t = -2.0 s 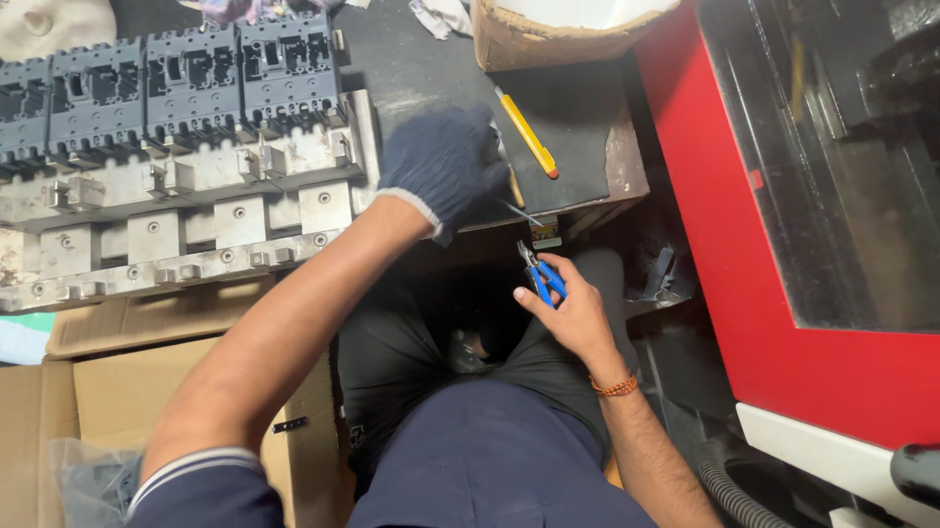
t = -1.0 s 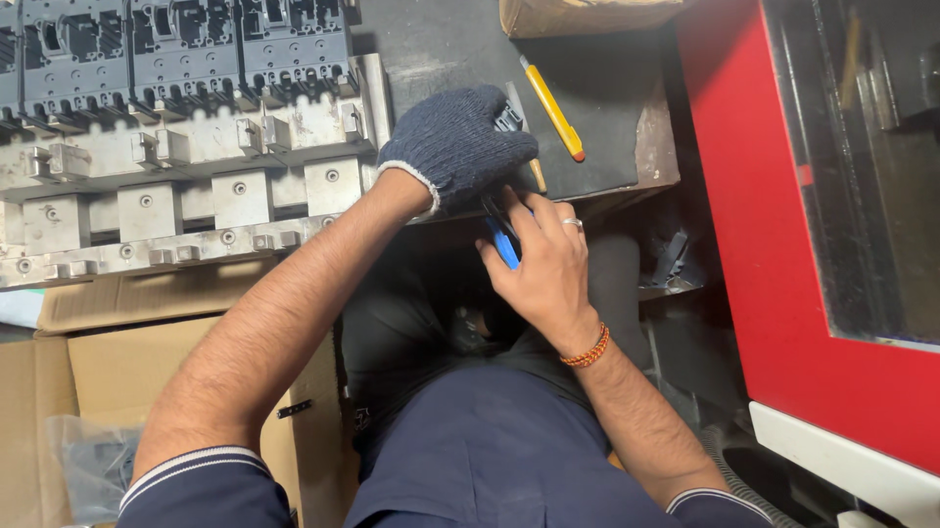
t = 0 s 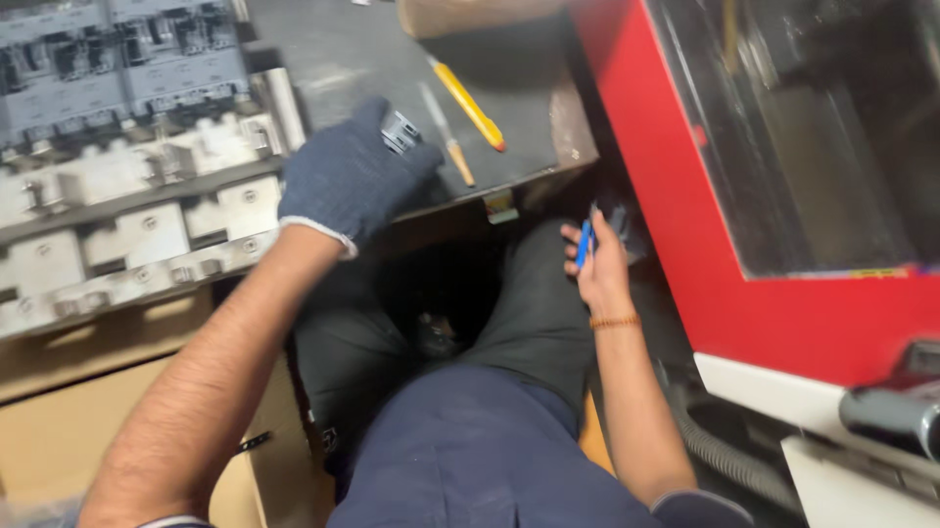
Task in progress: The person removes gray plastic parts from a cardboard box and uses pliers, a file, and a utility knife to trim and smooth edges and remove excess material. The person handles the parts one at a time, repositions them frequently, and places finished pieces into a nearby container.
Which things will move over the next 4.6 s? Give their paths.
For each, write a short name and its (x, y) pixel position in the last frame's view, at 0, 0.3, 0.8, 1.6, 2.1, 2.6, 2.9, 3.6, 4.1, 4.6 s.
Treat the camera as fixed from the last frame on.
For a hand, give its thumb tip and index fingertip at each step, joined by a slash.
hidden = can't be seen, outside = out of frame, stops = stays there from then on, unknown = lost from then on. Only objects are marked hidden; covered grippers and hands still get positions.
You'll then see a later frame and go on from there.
blue-handled cutting pliers: (586, 239) (542, 175) (501, 89) stops
metal file with wooden handle: (448, 135) (448, 135) (396, 138) (446, 278) (442, 281) (442, 281) (439, 261) (392, 222) hidden hidden
gray molded plastic housing: (398, 136) (402, 225) (394, 327) (386, 207) (422, 129) (427, 99) (429, 122) (438, 129) (431, 132) (439, 124)
left hand: (438, 149)/(382, 106) (423, 249)/(387, 192) (385, 320)/(383, 288) (412, 237)/(390, 195) (439, 174)/(407, 148) (441, 139)/(410, 122) (442, 152)/(409, 144) (460, 152)/(419, 147) (452, 158)/(407, 146) (447, 165)/(407, 154)
right hand: (594, 211)/(583, 215) (522, 188)/(539, 151) (446, 137)/(460, 128) (491, 244)/(487, 264) (490, 260)/(489, 284) (480, 271)/(483, 296) (469, 264)/(474, 291) (420, 211)/(432, 245) (423, 205)/(426, 228) (424, 200)/(429, 224)

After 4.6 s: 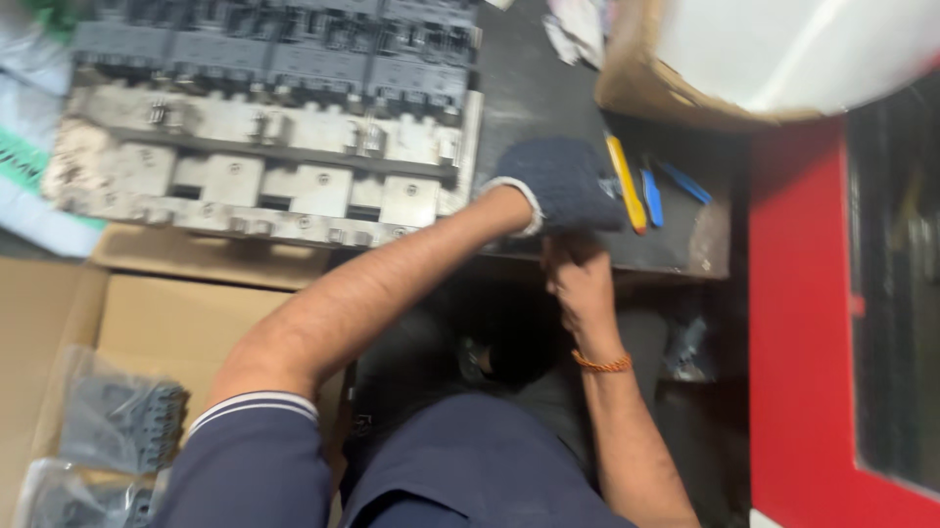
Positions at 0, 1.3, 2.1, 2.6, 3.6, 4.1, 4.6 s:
metal file with wooden handle: hidden (569, 305) (578, 290) (592, 257) (563, 301) (626, 274) (568, 195)
gray molded plastic housing: (608, 189) (575, 194) (610, 193) (616, 193) (609, 191) (570, 247) (489, 346)
left hand: (601, 225)/(564, 201) (582, 190)/(571, 174) (595, 204)/(577, 199) (618, 227)/(586, 207) (605, 213)/(578, 204) (580, 271)/(569, 222) (493, 351)/(489, 327)
right hand: (552, 243)/(546, 265) (559, 319)/(553, 346) (568, 307)/(559, 334) (577, 260)/(566, 286) (560, 316)/(558, 346) (612, 294)/(599, 307) (584, 193)/(598, 192)

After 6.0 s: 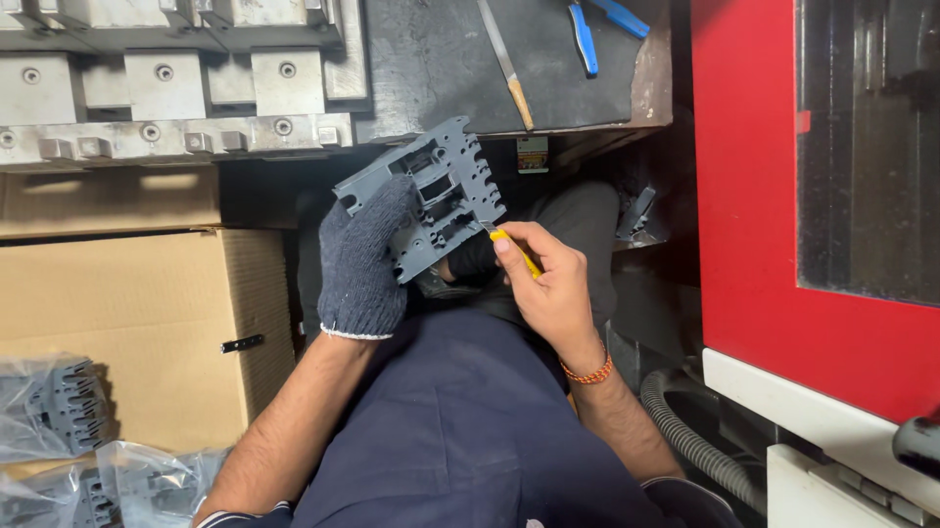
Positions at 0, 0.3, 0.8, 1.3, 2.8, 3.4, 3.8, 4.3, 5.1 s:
yellow utility knife: (513, 249) (504, 248) (507, 224) (518, 244) (538, 252) (507, 260) (509, 253) (512, 251) (502, 253)
gray molded plastic housing: (426, 197) (419, 195) (418, 188) (417, 189) (399, 215) (393, 212) (390, 213) stops
left hand: (398, 191)/(407, 174) (401, 194)/(404, 171) (401, 197)/(394, 162) (400, 213)/(402, 191) (385, 257)/(438, 188) (386, 252)/(439, 186) (380, 244)/(434, 180) (379, 245)/(436, 181) (375, 245)/(426, 171)
right hand: (499, 240)/(495, 231) (485, 241)/(481, 231) (475, 224)/(482, 229) (493, 229)/(484, 224) (511, 251)/(509, 221) (488, 250)/(496, 242) (490, 245)/(502, 235) stops

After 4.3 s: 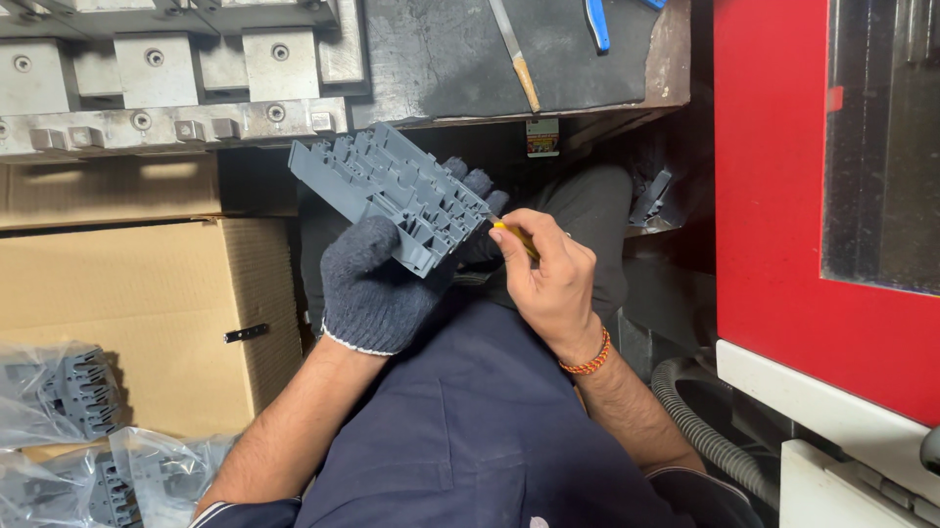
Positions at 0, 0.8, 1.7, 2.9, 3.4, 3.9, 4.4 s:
yellow utility knife: (519, 239) (508, 241) (423, 255) (467, 292) (418, 278) (433, 276) (592, 54)
gray molded plastic housing: (391, 195) (389, 191) (382, 294) (340, 233) (365, 242) (370, 236) (349, 240)
left hand: (379, 231)/(440, 165) (375, 231)/(430, 154) (348, 234)/(401, 248) (371, 334)/(381, 201) (407, 339)/(395, 265) (406, 329)/(394, 246) (323, 277)/(336, 212)
right hand: (496, 229)/(510, 222) (500, 232)/(498, 226) (415, 268)/(404, 257) (451, 295)/(442, 273) (421, 295)/(423, 279) (431, 294)/(430, 277) (578, 71)/(594, 42)

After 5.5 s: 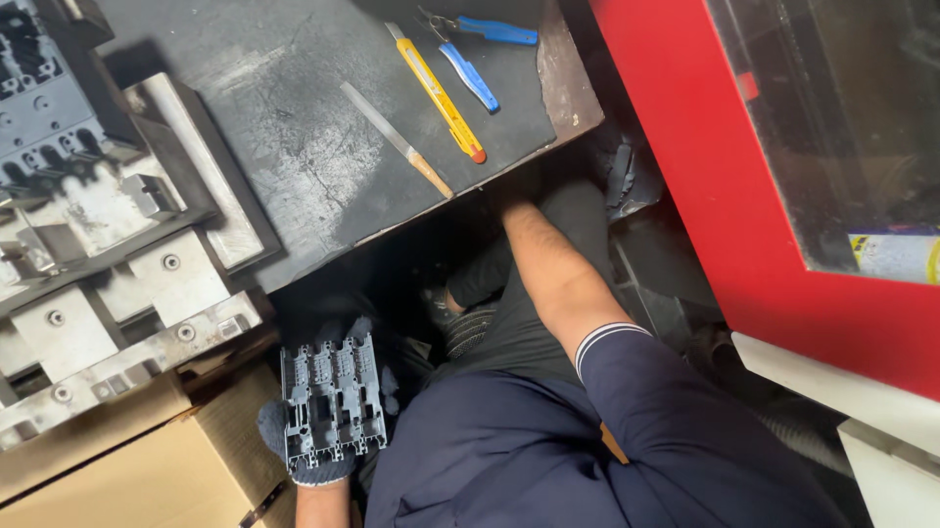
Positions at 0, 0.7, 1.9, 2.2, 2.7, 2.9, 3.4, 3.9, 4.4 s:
gray molded plastic housing: (333, 399) (335, 387) outside outside outside outside stops
gray molded plastic housing: (51, 91) (51, 91) (51, 91) (51, 91) (51, 91) (51, 91) outside (1, 244) (71, 322)
left hand: (267, 412)/(311, 358) (273, 391)/(302, 346) outside outside outside (21, 169)/outside outside (78, 257)/outside (180, 495)/outside
right hand: (463, 143)/(476, 127) (445, 182)/(456, 154) (427, 309)/(425, 286) (429, 308)/(427, 286) (429, 306)/(426, 287) (424, 309)/(422, 290) (417, 310)/(414, 289) (408, 75)/(405, 50) outside

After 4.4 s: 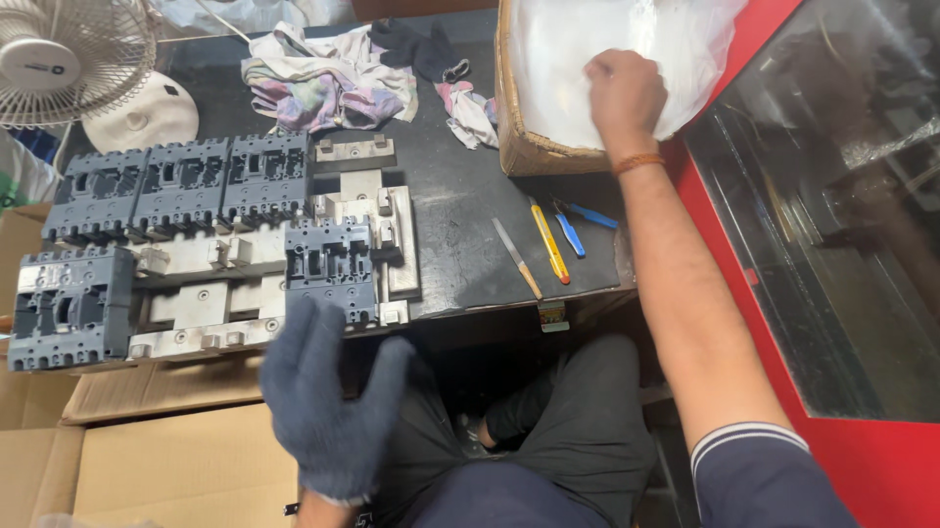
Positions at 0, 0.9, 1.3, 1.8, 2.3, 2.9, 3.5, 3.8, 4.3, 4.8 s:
gray molded plastic housing: (331, 271) (331, 271) (331, 271) (331, 271) (331, 271) (331, 271) (331, 271) (331, 271) (272, 304) (491, 402)
clear plastic bag: hidden (500, 367) (505, 388) (488, 421) (466, 387) (467, 370) (493, 388) (445, 410) (450, 423) (451, 421)
left hand: (403, 347)/(339, 312) (508, 436)/(496, 395) (484, 416)/(487, 402) (482, 448)/(469, 445) (489, 419)/(485, 418) (467, 393)/(466, 372) (474, 393)/(473, 373) (429, 397)/(429, 376) (435, 392)/(433, 381) (440, 374)/(441, 365)
right hand: (591, 65)/(597, 64) (498, 390)/(506, 399) (496, 398)/(510, 375) (486, 379)/(502, 384) (491, 386)/(493, 380) (496, 393)/(494, 380) (480, 383)/(470, 362) (424, 362)/(426, 349) (335, 351)/(345, 312) (505, 415)/(508, 381)

